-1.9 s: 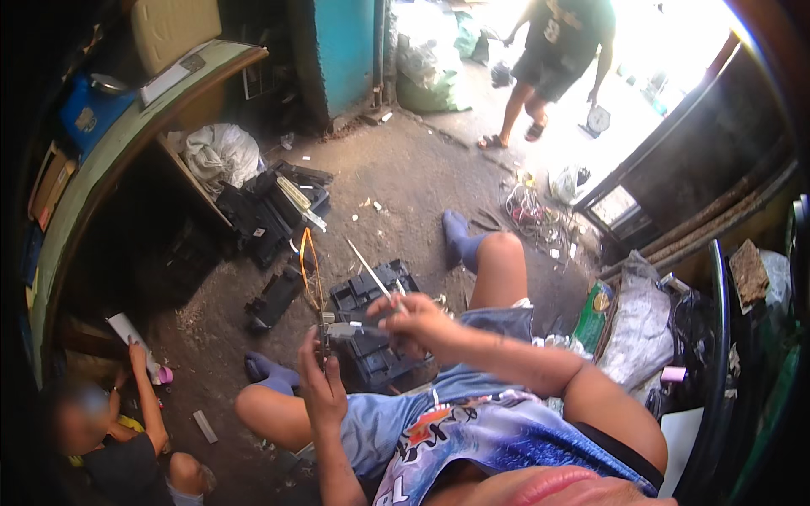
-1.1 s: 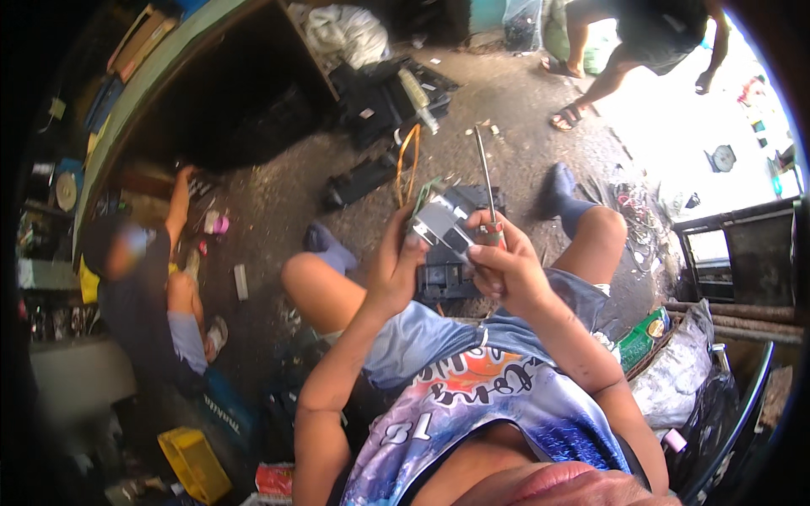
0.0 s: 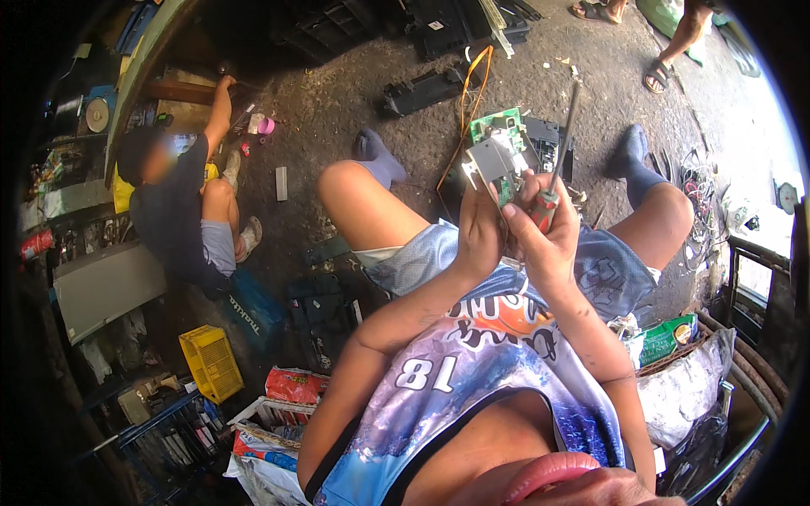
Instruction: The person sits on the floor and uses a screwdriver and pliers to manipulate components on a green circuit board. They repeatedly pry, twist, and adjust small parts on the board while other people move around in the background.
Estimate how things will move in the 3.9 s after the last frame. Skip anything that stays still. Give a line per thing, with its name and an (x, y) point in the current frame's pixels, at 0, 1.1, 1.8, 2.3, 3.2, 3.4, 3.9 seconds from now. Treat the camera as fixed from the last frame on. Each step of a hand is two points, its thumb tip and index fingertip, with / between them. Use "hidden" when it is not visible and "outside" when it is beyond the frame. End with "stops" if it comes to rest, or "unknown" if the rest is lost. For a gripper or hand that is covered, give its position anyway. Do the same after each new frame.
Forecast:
green circuit board with metal bracket: (499, 154) (517, 181) (475, 171) (494, 210) (515, 193) (521, 168) (509, 258)
long screwdriver with red and grey handle: (561, 158) (560, 161) (523, 161) (565, 189) (602, 177) (551, 185) (560, 201)
left hand: (477, 180)/(508, 167) (499, 202)/(499, 156) (465, 207)/(464, 189) (472, 242)/(487, 187) (503, 212)/(509, 176) (502, 183)/(508, 164) (482, 280)/(508, 246)
right hand: (503, 208)/(524, 202) (538, 221)/(555, 209) (497, 215)/(512, 211) (552, 233)/(565, 227) (573, 208)/(585, 205) (522, 207)/(532, 212) (560, 245)/(567, 237)

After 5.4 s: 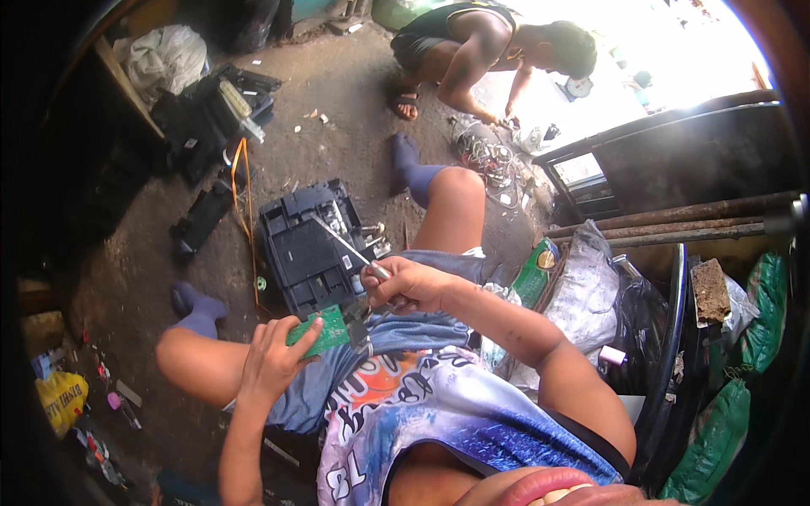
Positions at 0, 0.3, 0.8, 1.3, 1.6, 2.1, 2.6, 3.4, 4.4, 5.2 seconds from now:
green circuit board with metal bracket: (325, 331) (296, 271) (275, 275) (271, 293) (275, 275) (274, 291) (271, 290) (259, 277) (263, 337) (272, 302)
long screwdriver with red and grey handle: (354, 252) (343, 238) (342, 225) (330, 216) (329, 237) (343, 228) (325, 239) (304, 247) (355, 327) (349, 290)
left hand: (308, 352)/(320, 317) (301, 287)/(297, 267) (272, 297)/(265, 267) (259, 318)/(258, 284) (272, 304)/(261, 274) (259, 323)/(255, 285) (280, 308)/(285, 297) (254, 300)/(242, 275) (263, 363)/(266, 357) (266, 331)/(266, 311)
right hand: (375, 299)/(384, 279) (323, 296)/(343, 285) (326, 281)/(347, 270) (333, 279)/(351, 262) (321, 285)/(333, 272) (334, 278)/(346, 266) (307, 291)/(320, 283) (312, 298)/(318, 283) (359, 279)/(352, 267) (353, 259)/(343, 250)

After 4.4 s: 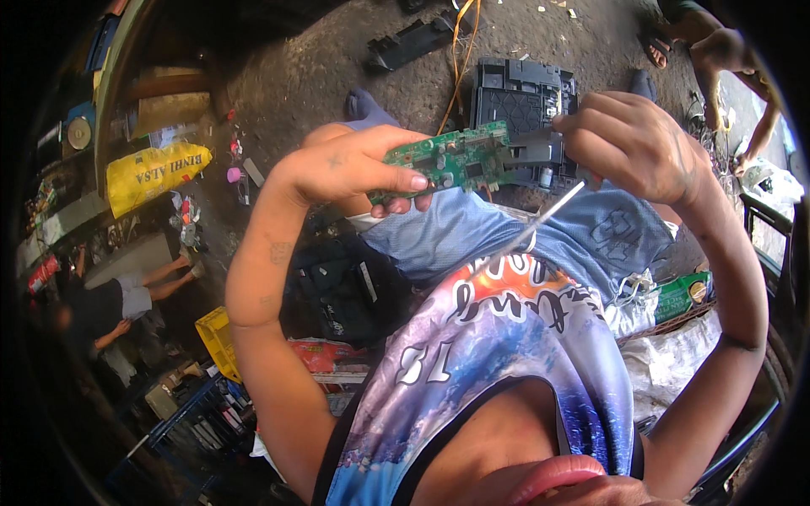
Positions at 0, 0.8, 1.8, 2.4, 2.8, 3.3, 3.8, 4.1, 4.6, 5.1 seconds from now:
green circuit board with metal bracket: (449, 161) (476, 133) (484, 119) (473, 173) (495, 142) (506, 136) (497, 141) (483, 164) (474, 156) (466, 134)
long screwdriver with red and grey handle: (554, 209) (568, 169) (613, 134) (531, 246) (627, 151) (667, 165) (543, 193) (544, 231) (580, 114) (655, 69)
left hand: (432, 187)/(437, 185) (451, 160)/(459, 141) (431, 133)/(447, 93) (491, 150)/(452, 115) (491, 158)/(478, 99) (496, 163)/(489, 118) (497, 170)/(502, 165) (479, 182)/(489, 178) (442, 143)/(470, 130) (462, 171)/(470, 154)
right hand: (585, 165)/(588, 147) (588, 142)/(587, 125) (568, 155)/(589, 157) (515, 244)/(503, 242) (563, 185)/(590, 193) (582, 168)/(605, 183) (568, 164)/(575, 152) (569, 170)/(580, 162) (554, 172)/(578, 167) (611, 108)/(606, 81)

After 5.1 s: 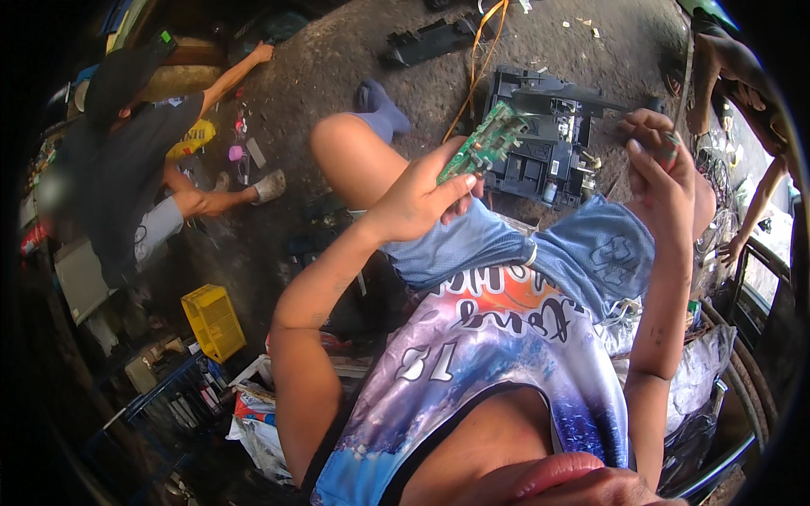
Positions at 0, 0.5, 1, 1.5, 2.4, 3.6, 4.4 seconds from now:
green circuit board with metal bracket: (485, 144) (498, 208) (521, 205) (529, 151) (528, 175) stops
long screwdriver with red and grey handle: (678, 108) (625, 87) (684, 100) (649, 84) (623, 233) (694, 138) (539, 292)
left hand: (476, 180)/(485, 164) (478, 227)/(489, 237) (499, 236)/(511, 225) (500, 194)/(505, 166) (516, 211)/(527, 182) (522, 220)/(531, 184) (496, 175)/(530, 158)
right hand: (630, 139)/(629, 111) (597, 154)/(581, 82) (601, 134)/(607, 131) (576, 106)/(586, 104) (579, 169)/(596, 164) (611, 149)/(629, 139) (560, 227)/(562, 208)

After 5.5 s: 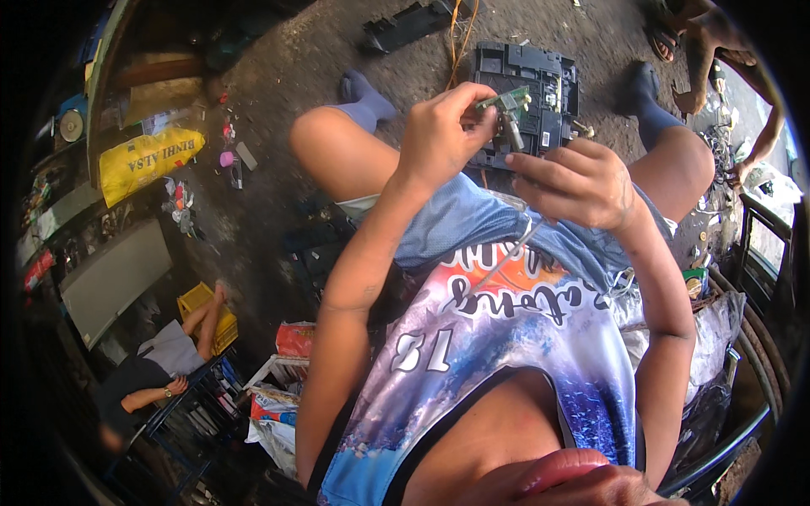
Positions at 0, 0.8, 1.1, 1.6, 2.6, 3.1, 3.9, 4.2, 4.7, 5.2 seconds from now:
green circuit board with metal bracket: (504, 109) (483, 97) (492, 105) (500, 100) (509, 103) (497, 102) (468, 89) (467, 99) (475, 101) (472, 106)
long screwdriver with red and grey handle: (519, 247) (530, 179) (554, 153) (591, 107) (595, 113) (585, 133) (512, 162) (505, 161) (513, 166) (518, 167)
left hand: (491, 112)/(491, 96) (457, 105)/(453, 87) (457, 103)/(451, 86) (461, 99)/(457, 85) (464, 103)/(460, 90) (460, 98)/(455, 85) (441, 106)/(427, 83) (432, 115)/(422, 92) (434, 115)/(425, 93) (432, 117)/(426, 99)
right hand: (542, 190)/(529, 183) (503, 172)/(513, 152) (505, 172)/(512, 166) (537, 127)/(542, 128) (552, 132)/(563, 127) (542, 156)/(554, 147) (528, 208)/(530, 179) (525, 211)/(526, 179) (531, 211)/(531, 173) (542, 206)/(533, 166)

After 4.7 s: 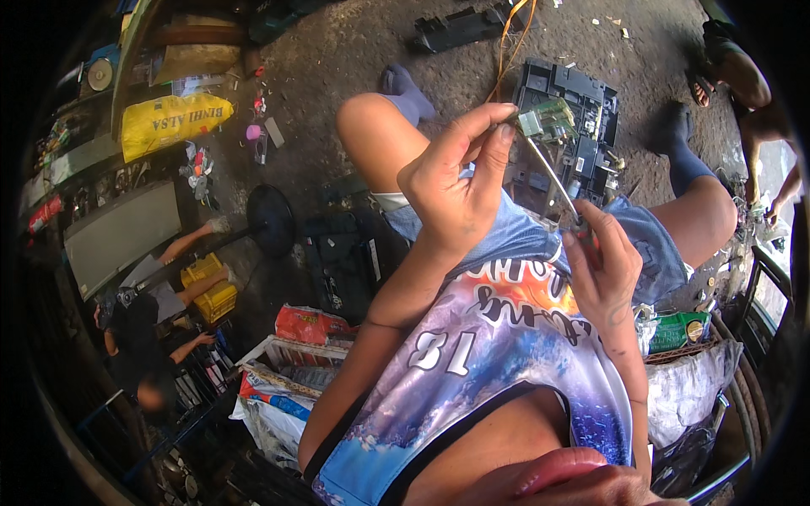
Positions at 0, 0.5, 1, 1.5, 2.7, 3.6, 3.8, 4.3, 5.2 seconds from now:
green circuit board with metal bracket: (544, 123) (542, 127) (543, 133) (556, 127) (560, 130) (561, 133) (543, 114) (524, 189) (526, 247)
long screwdriver with red and grey handle: (561, 190) (565, 192) (568, 195) (572, 231) (565, 268) (557, 261) (537, 217) (549, 219) (564, 274)
left hand: (503, 128)/(497, 104) (501, 130)/(498, 111) (504, 133)/(502, 114) (543, 174)/(547, 151) (562, 234)/(570, 235) (554, 205)/(556, 204) (524, 156)/(515, 128) (493, 155)/(511, 154) (504, 234)/(508, 226)
right hand: (570, 235)/(577, 200) (581, 233)/(581, 193) (580, 234)/(581, 195) (560, 263)/(572, 224) (556, 302)/(556, 273) (562, 300)/(542, 275) (552, 260)/(535, 241) (562, 248)/(553, 239) (579, 295)/(568, 291)

